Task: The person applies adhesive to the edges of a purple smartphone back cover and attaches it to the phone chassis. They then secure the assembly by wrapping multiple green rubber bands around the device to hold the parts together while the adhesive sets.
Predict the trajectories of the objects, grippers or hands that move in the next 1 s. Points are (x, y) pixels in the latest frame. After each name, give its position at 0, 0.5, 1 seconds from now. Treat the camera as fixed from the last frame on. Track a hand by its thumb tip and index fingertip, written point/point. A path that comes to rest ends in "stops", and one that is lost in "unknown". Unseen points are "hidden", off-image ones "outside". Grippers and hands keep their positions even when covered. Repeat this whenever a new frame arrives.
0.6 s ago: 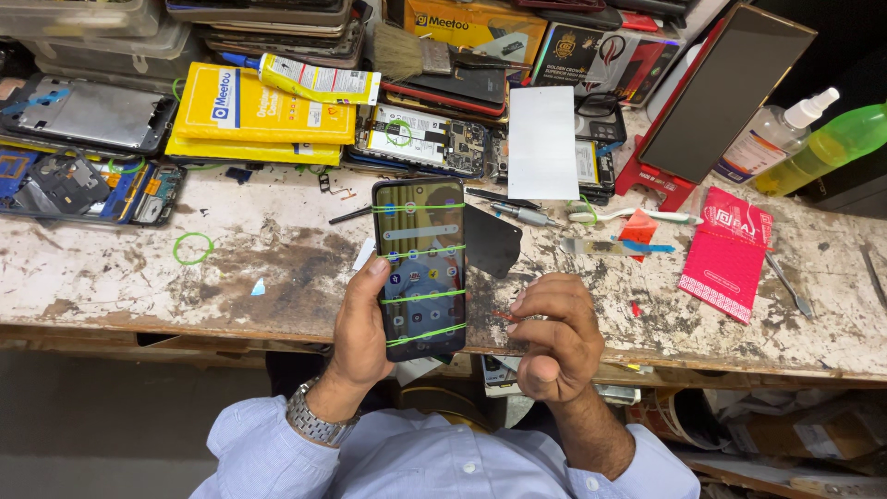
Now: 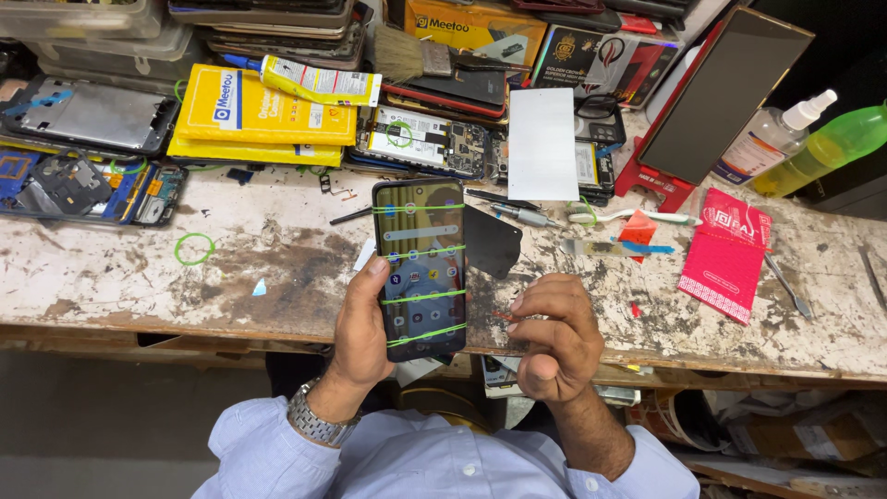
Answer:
left hand: (377, 259)/(440, 252) (378, 257)/(434, 251) (367, 252)/(430, 236)

